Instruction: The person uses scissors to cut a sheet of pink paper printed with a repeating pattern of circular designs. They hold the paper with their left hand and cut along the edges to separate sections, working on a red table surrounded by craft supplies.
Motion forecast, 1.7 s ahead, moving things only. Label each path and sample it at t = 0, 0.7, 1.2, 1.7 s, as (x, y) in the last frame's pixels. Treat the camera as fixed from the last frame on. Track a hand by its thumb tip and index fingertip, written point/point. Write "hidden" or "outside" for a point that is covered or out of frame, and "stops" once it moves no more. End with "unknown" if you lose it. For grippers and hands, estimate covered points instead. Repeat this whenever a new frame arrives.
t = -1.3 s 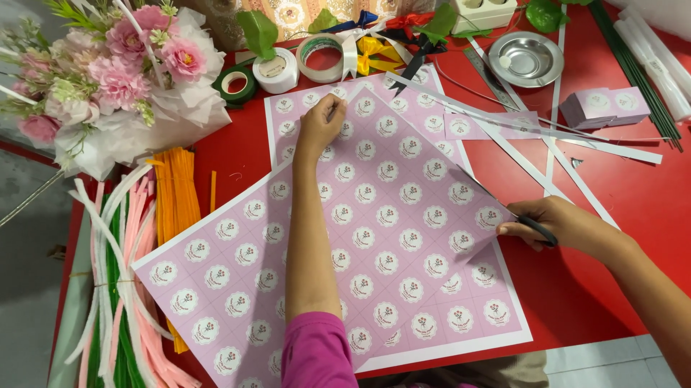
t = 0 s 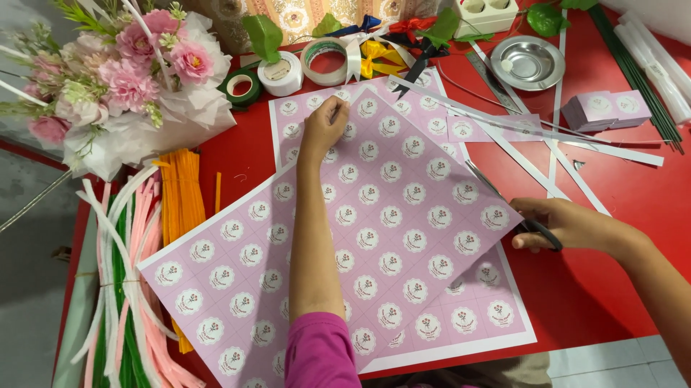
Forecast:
black-handled scissors: (518, 214) (536, 216) (498, 188) (493, 193)
right hand: (509, 243)/(532, 235) (546, 230)/(529, 247) (492, 199)/(485, 208) (484, 206)/(486, 217)

